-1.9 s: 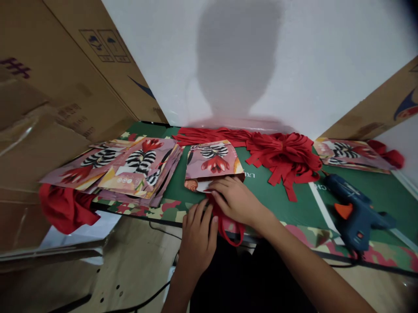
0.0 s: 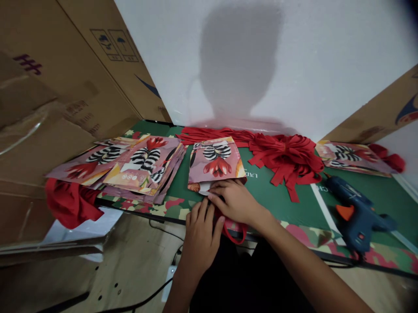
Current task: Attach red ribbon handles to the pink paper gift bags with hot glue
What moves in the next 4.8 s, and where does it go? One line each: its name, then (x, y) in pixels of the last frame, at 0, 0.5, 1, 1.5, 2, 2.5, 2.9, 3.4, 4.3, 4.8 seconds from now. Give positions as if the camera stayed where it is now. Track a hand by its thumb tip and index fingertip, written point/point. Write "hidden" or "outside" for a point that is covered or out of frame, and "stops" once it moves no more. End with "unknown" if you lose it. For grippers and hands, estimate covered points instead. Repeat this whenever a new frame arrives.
red ribbon handle: (234, 231) (234, 231) (230, 228) (229, 230) (227, 225) (228, 228) (228, 224) (228, 223) (228, 224) (227, 220)
left hand: (220, 217)/(215, 202) (218, 218)/(215, 204) (204, 204)/(206, 199) (207, 203)/(210, 203) (209, 202)/(214, 200) (212, 207)/(216, 199) (212, 207)/(214, 200) (213, 206)/(216, 197) (212, 204)/(217, 197) (213, 190)/(213, 176)
right hand: (209, 195)/(209, 194) (209, 200)/(209, 193) (214, 191)/(212, 193) (217, 189)/(216, 189) (218, 186)/(215, 185) (214, 194)/(212, 195) (228, 192)/(221, 192) (236, 198)/(226, 188) (235, 198)/(227, 191) (233, 197)/(226, 191)

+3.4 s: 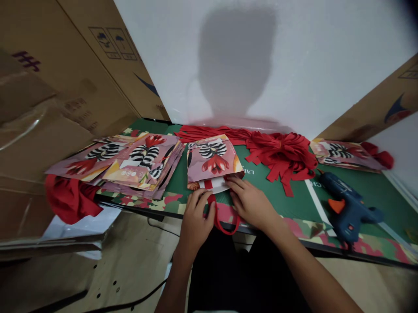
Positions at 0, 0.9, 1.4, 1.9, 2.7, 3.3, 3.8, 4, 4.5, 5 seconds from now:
blue hot glue gun: (349, 205) (349, 205) (349, 205) (362, 209) (388, 216) (307, 224) (265, 203) (254, 204) (249, 201) (239, 198)
left hand: (211, 201)/(214, 192) (210, 199)/(215, 192) (211, 186)/(211, 172) (211, 187)/(211, 173) (212, 187)/(211, 172) (212, 187)/(211, 172) (213, 189)/(213, 173) (213, 189)/(213, 173) (206, 191)/(212, 172) (206, 192)/(212, 172)

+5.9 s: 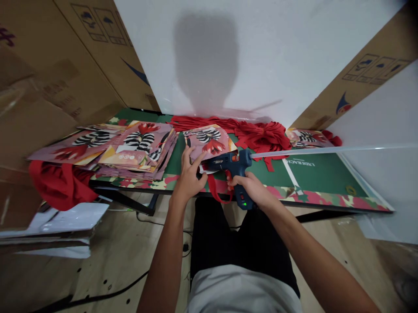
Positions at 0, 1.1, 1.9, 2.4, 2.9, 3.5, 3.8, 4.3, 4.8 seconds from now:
blue hot glue gun: (235, 167) (242, 164) (241, 168) (241, 171) (238, 168) (251, 156) (249, 156) (237, 167) (234, 167)
right hand: (231, 183)/(228, 183) (239, 181)/(246, 186) unknown

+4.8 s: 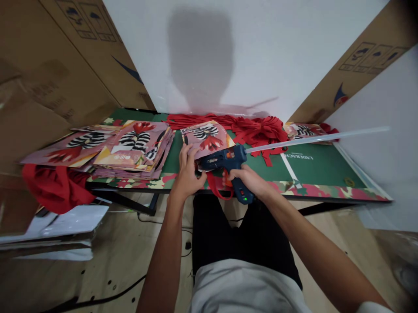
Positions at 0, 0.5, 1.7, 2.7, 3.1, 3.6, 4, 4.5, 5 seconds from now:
blue hot glue gun: (231, 163) (231, 163) (241, 157) (254, 163) (245, 163) (238, 156) (272, 176) (276, 174) (281, 175)
right hand: (228, 178)/(225, 177) (228, 177)/(227, 179) (241, 173)/(248, 176) (244, 177)/(243, 174) (241, 179)/(241, 179) (240, 175)/(241, 174) (267, 189)/(263, 185) (273, 187)/(266, 180) (279, 185)/(272, 178)

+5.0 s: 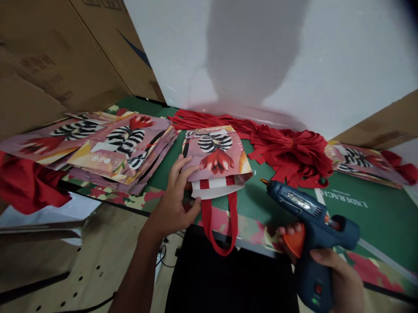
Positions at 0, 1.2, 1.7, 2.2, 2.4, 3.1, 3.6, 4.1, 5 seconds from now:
blue hot glue gun: (315, 230) (318, 228) (313, 215) (348, 269) (303, 257) (249, 220) (247, 217) (248, 215) (257, 207)
right hand: (310, 247)/(297, 227) (230, 228)/(224, 213) (300, 222)/(308, 227) (324, 285)/(298, 254) (284, 275)/(268, 251) (241, 234)/(241, 233) (237, 231)/(241, 231) (238, 232)/(242, 232) (246, 233)/(248, 232)

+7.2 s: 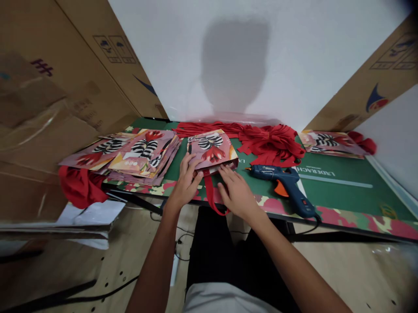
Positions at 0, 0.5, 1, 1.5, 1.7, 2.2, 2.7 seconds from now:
red ribbon handle: (214, 194) (214, 198) (218, 203) (222, 203) stops
left hand: (202, 172)/(202, 162) (200, 181)/(205, 172) (209, 183)/(211, 172) (213, 182)/(213, 171) (213, 183)/(212, 171) stops

